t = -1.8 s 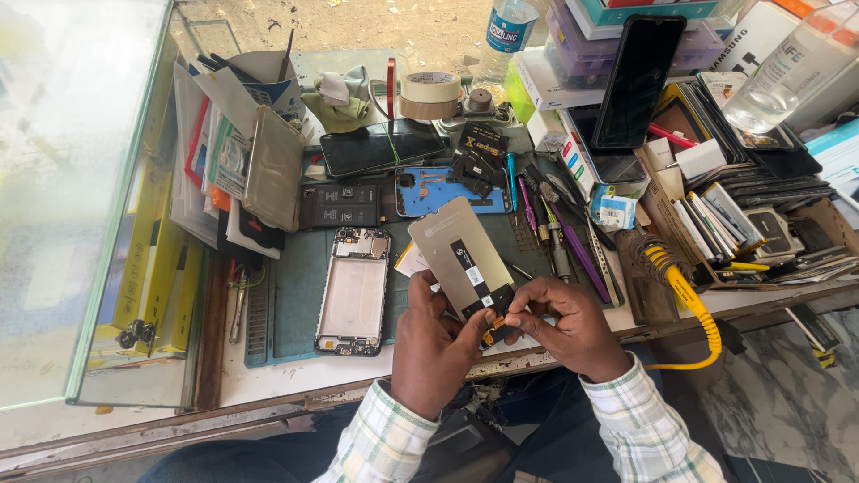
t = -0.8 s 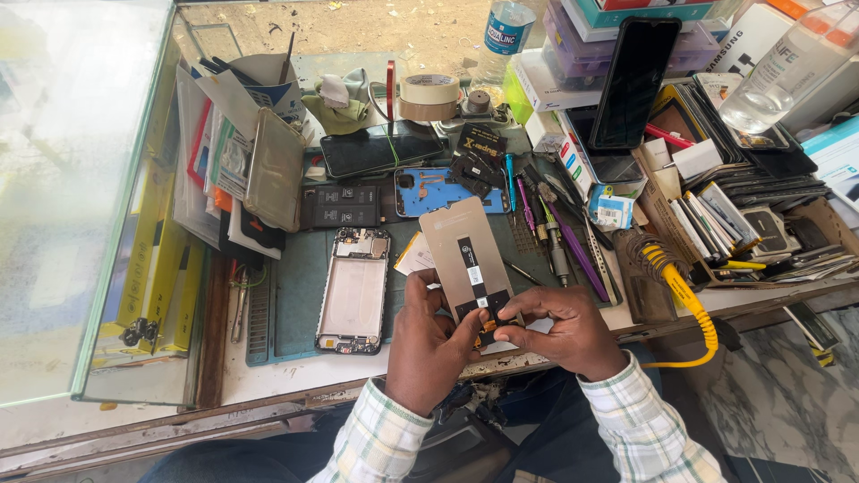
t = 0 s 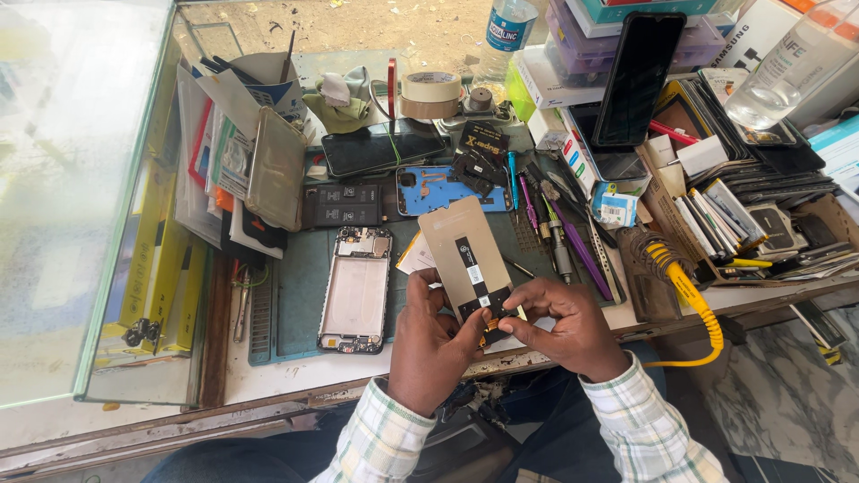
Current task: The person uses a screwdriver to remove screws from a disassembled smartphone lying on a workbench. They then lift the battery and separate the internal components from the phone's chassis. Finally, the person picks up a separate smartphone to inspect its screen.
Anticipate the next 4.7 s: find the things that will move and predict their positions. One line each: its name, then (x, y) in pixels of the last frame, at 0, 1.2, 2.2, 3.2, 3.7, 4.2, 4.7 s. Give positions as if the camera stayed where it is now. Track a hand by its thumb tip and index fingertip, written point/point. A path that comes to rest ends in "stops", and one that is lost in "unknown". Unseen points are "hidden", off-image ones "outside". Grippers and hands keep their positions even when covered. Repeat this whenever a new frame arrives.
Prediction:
phone display panel with flex cable: (467, 266) (476, 273) (459, 273) (434, 255) (328, 191) (338, 200) (334, 199)
smartphone in black case: (639, 81) (639, 81) (645, 69) (561, 68) (488, 96) (473, 102) (471, 110)
left hand: (483, 312)/(449, 278) (459, 296)/(461, 284) (441, 303)/(444, 279) (410, 293)/(412, 261) (312, 214)/(314, 195) (321, 229)/(321, 209) (319, 228)/(317, 209)
right hand: (507, 327)/(510, 309) (514, 318)/(523, 305) (590, 99)/(682, 64) (524, 113)/(558, 68) (563, 77)/(475, 74) (544, 88)/(461, 98) (542, 96)/(462, 108)

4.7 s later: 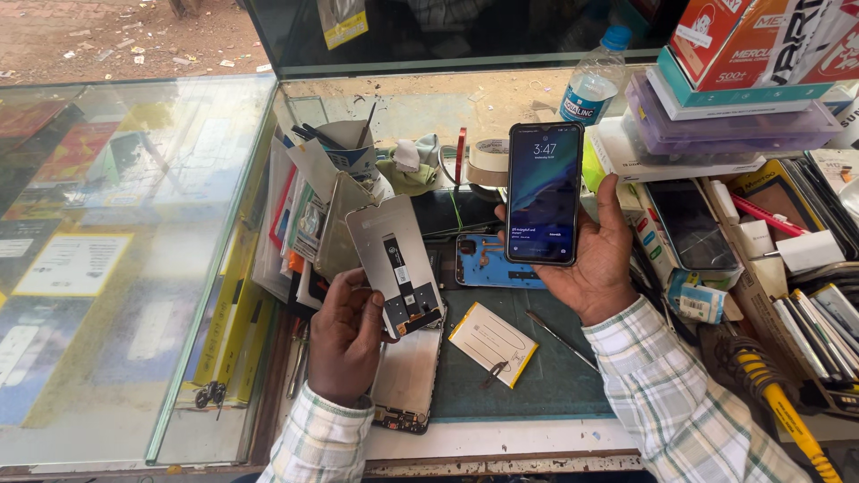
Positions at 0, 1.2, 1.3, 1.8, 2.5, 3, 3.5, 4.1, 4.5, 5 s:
phone display panel with flex cable: (396, 266) (391, 266) (391, 266) (389, 263) (386, 261) (387, 262) (388, 263) (376, 257) stops
smartphone in black case: (544, 193) (536, 187) (536, 188) (536, 188) (533, 187) (533, 184) (534, 186) (562, 177) (565, 177) (589, 168)
left hand: (379, 294)/(378, 273) (375, 293)/(376, 275) (376, 292)/(376, 273) (374, 291)/(374, 273) (374, 292)/(372, 273) (375, 292)/(374, 274) (372, 293)/(373, 273) (365, 289)/(363, 270) stops
right hand: (623, 179)/(532, 180) (560, 199)/(536, 177) (557, 198)/(535, 177) (555, 202)/(534, 181) (545, 213)/(530, 184) (535, 219)/(533, 178) (536, 221)/(533, 180) (569, 205)/(558, 170) (576, 201)/(563, 169) (603, 190)/(589, 163)

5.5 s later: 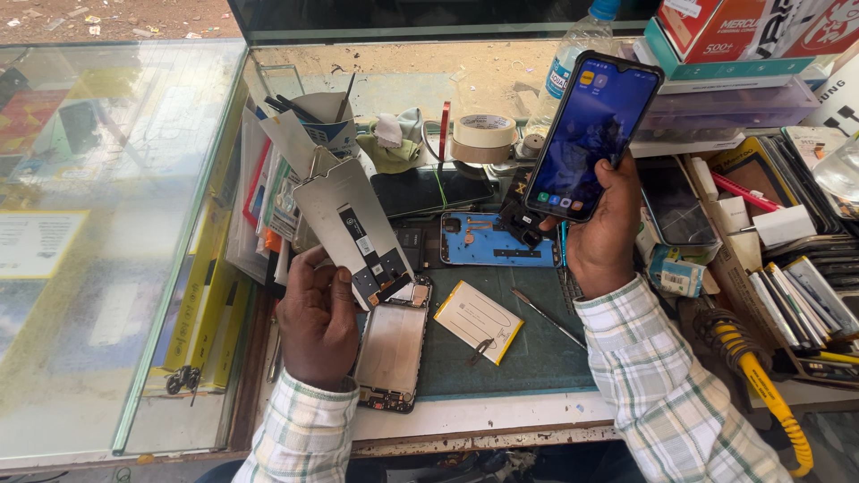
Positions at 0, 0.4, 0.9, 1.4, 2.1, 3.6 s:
phone display panel with flex cable: (354, 233) (352, 234) (352, 235) (356, 241) (360, 279) (350, 326)
smartphone in black case: (592, 137) (582, 140) (588, 137) (576, 142) (626, 135) (423, 319)
left hand: (345, 271)/(340, 249) (345, 273)/(338, 252) (342, 272)/(337, 250) (345, 272)/(342, 254) (329, 288)/(342, 269) (384, 308)/(415, 281)
right hand: (603, 165)/(589, 132) (598, 166)/(580, 135) (606, 162)/(587, 129) (627, 142)/(573, 137) (687, 134)/(627, 125) (530, 209)/(538, 174)

